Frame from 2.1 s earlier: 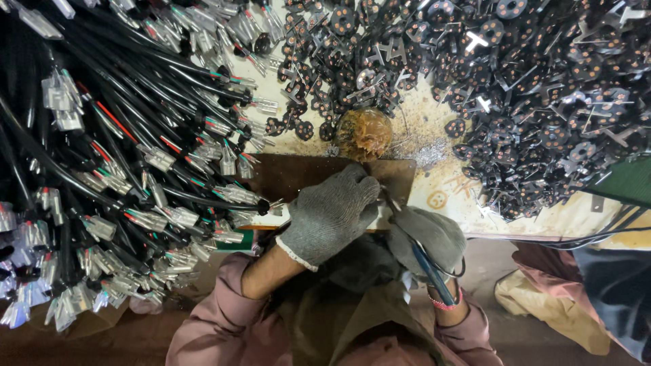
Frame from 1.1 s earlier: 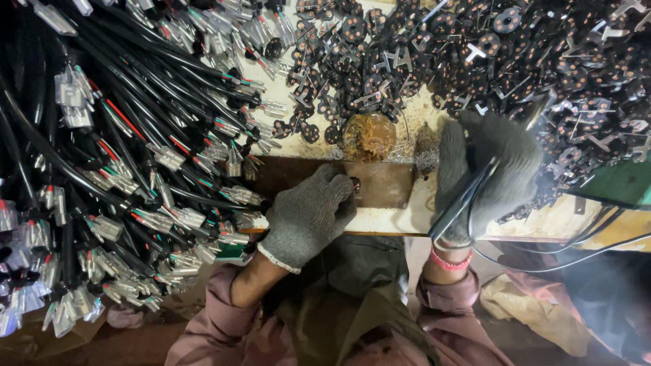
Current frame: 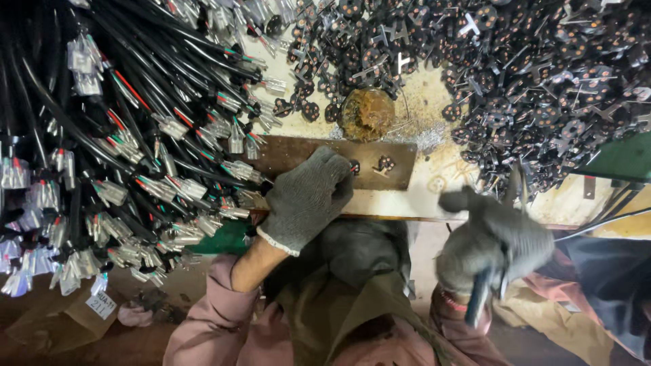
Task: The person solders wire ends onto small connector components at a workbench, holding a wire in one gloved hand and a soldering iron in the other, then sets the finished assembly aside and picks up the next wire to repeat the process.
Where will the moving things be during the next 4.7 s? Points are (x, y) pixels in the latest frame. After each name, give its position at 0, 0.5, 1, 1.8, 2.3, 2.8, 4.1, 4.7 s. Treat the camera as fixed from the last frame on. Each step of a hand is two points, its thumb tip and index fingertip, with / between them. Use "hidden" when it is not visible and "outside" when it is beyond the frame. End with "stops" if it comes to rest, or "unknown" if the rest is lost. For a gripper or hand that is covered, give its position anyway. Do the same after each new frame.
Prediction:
soldering iron with blue handle: (493, 254) (418, 214) (457, 219) (446, 204) (493, 232) (477, 248) (425, 237) (409, 243)
black cable with round connector attached: (353, 169) (377, 175) (495, 143) hidden hidden hidden hidden hidden
black cable with red and green wires: hidden hidden hidden hidden (385, 238) (380, 246) (357, 193) (353, 204)
left hand: (348, 174)/(342, 176) (370, 206)/(367, 191) (410, 230)/(410, 185) (107, 141)/(22, 112) (329, 267)/(341, 242) (335, 265)/(345, 248) (347, 200)/(350, 188) (347, 214)/(349, 204)
right hand: (461, 213)/(480, 186) (395, 199)/(404, 179) (422, 182)/(424, 178) (424, 174)/(450, 166) (452, 210)/(457, 192) (429, 221)/(425, 228) (372, 204)/(382, 199) (374, 217)/(381, 208)

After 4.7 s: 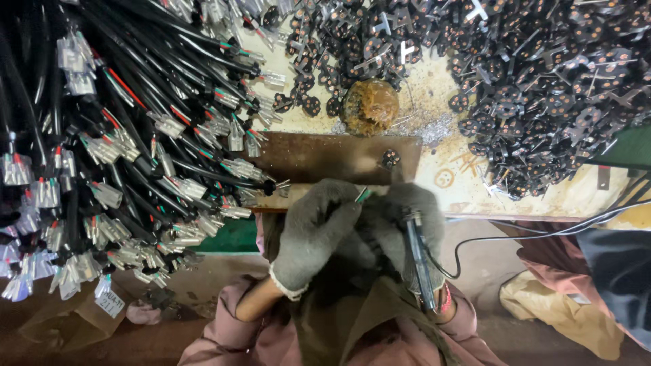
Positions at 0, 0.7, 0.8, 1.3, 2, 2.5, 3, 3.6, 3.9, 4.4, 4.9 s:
soldering iron with blue handle: (415, 239) (441, 213) (439, 229) (432, 193) (420, 229) (415, 226) (420, 226) (420, 230) (414, 236) (412, 224) (416, 224)
small round black connector: (390, 160) (390, 160) (390, 160) (390, 160) (371, 160) stops
black cable with red and green wires: (356, 200) (376, 203) (339, 196) (331, 163) (362, 170) hidden hidden hidden hidden hidden hidden
left hand: (351, 210)/(352, 200) (374, 204)/(374, 198) (363, 187)/(356, 182) (343, 157)/(334, 158) (362, 176)/(356, 172) (370, 180)/(358, 173) (370, 182)/(364, 172) (369, 179)/(366, 167) (369, 175)/(365, 163) (371, 175)/(362, 168) (368, 179)/(363, 170)
right hand: (378, 213)/(385, 204) (388, 201)/(419, 186) (403, 183)/(427, 185) (392, 158)/(415, 149) (399, 214)/(408, 202) (390, 209)/(400, 199) (392, 213)/(402, 201) (393, 220)/(402, 202) (406, 225)/(406, 207) (387, 213)/(396, 195) (386, 212)/(398, 195)

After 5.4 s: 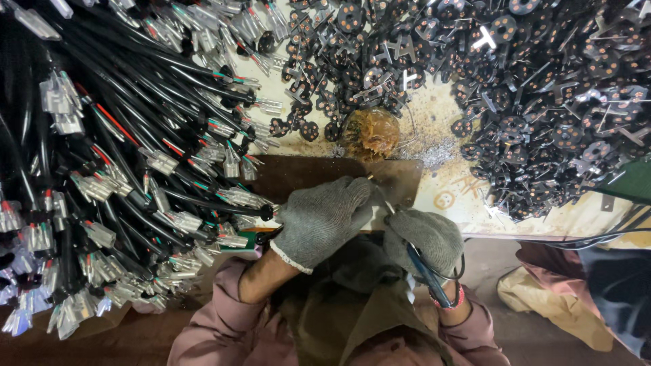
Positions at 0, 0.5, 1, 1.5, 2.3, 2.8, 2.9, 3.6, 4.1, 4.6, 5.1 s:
soldering iron with blue handle: (413, 251) (478, 286) (445, 241) (412, 259) (432, 252) (436, 245) (436, 244) (446, 238) (418, 241) stops
small round black connector: (371, 180) (361, 201) (380, 198) (376, 208) (372, 190) (379, 197) (379, 201) (338, 156) (377, 199) (380, 191) (382, 194)
black cable with red and green wires: hidden hidden hidden (373, 227) (370, 222) (368, 221) (367, 223) (343, 193) (379, 224) (386, 221) (384, 203)
left hand: (367, 206)/(365, 191) (356, 210)/(352, 205) (378, 211)/(371, 208) (365, 221)/(364, 213) (366, 228)/(366, 217) (374, 227)/(374, 219) (378, 229)/(377, 219) (345, 189)/(340, 186) (369, 230)/(371, 219) (382, 227)/(382, 215) (378, 209)/(373, 201)
right hand: (390, 236)/(402, 225) (429, 239)/(437, 217) (407, 221)/(415, 195) (377, 235)/(391, 220) (396, 221)/(408, 207) (394, 218)/(426, 206) (395, 220)/(431, 209) (410, 200)/(430, 192) (407, 212)/(405, 201) (383, 219)/(399, 197) (391, 218)/(407, 198)

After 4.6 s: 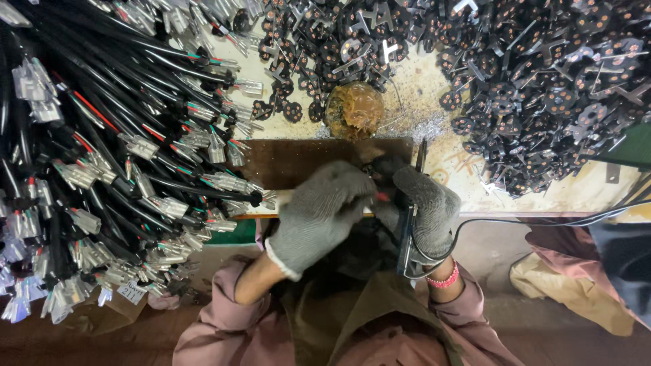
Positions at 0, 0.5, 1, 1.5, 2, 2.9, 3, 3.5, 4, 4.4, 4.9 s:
soldering iron with blue handle: (411, 213) (412, 216) (413, 216) (416, 245) (414, 236) (416, 235) (414, 233) hidden hidden hidden (458, 232)
black cable with red and green wires: (374, 196) (372, 177) hidden hidden hidden hidden hidden hidden hidden hidden hidden
left hand: (369, 202)/(368, 189) (366, 185)/(361, 177) (367, 188)/(360, 171) (365, 183)/(361, 173) (370, 191)/(368, 172) (366, 190)/(364, 175) (368, 190)/(366, 172) (366, 192)/(365, 173) (368, 188)/(364, 173) (365, 191)/(365, 172) (367, 183)/(367, 172)
right hand: (373, 196)/(388, 172) (381, 195)/(397, 174) (379, 199)/(401, 179) (396, 214)/(409, 196) (396, 211)/(407, 194) (393, 218)/(403, 201) (392, 218)/(402, 201) unknown

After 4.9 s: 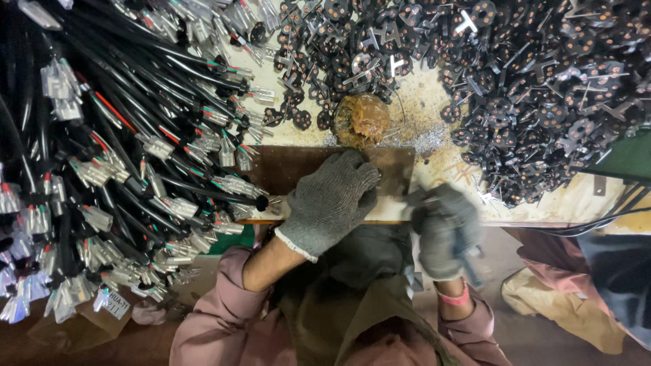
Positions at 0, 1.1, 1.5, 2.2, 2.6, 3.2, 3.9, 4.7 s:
soldering iron with blue handle: (458, 239) (443, 227) (426, 213) (435, 233) (417, 213) (460, 215) (453, 214) (446, 215)
small round black connector: hidden (347, 178) (348, 177) (366, 184) hidden hidden hidden hidden
small round black connector: hidden (399, 172) (396, 173) (390, 154) stops
left hand: (372, 190)/(372, 179) (341, 184)/(338, 182) (344, 184)/(338, 182) (363, 199)/(357, 191) (375, 209)/(373, 192) (640, 162)/outside (160, 120)/(134, 107) (120, 65)/(23, 60)
right hand: (433, 215)/(432, 199) (396, 179)/(427, 175) (400, 181)/(418, 170) (425, 202)/(418, 208) (394, 193)/(410, 186) (429, 191)/(450, 182) (422, 180)/(454, 169) (418, 183)/(448, 175)

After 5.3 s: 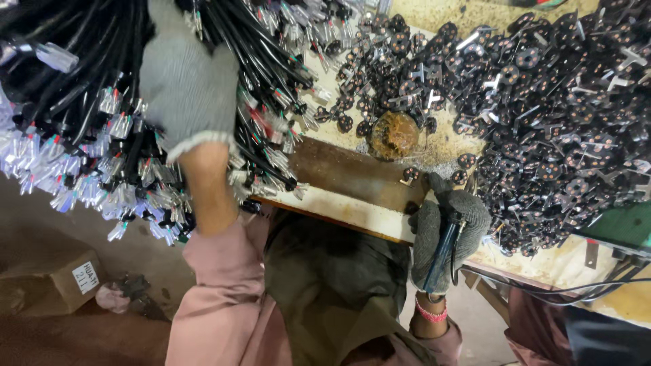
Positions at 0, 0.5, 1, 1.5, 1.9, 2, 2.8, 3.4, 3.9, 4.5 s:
soldering iron with blue handle: (449, 236) (427, 252) (409, 271) (475, 281) (471, 279) (469, 286) (432, 251) (431, 275) (426, 266) (408, 258)
black cable with red and green wires: (203, 36) (214, 96) (332, 162) (374, 237) (377, 236) (376, 239) (372, 219) (366, 211) (369, 223) (359, 217)
left hand: (214, 48)/(164, 15) (272, 180)/(245, 151) (353, 206)/(357, 195) (349, 227)/(352, 225) (330, 248)/(329, 239) (343, 249)/(350, 232) (360, 221)/(365, 211) (363, 211)/(366, 197) (366, 226)/(371, 213) (357, 222)/(363, 212)
right hand: (425, 208)/(452, 201) (409, 227)/(425, 212) (384, 242)/(398, 229) (434, 242)/(444, 230) (449, 239)/(452, 229) (441, 243)/(429, 232) (393, 227)/(429, 215) (395, 226)/(415, 240) (383, 230)/(387, 227) (365, 236)/(376, 222)

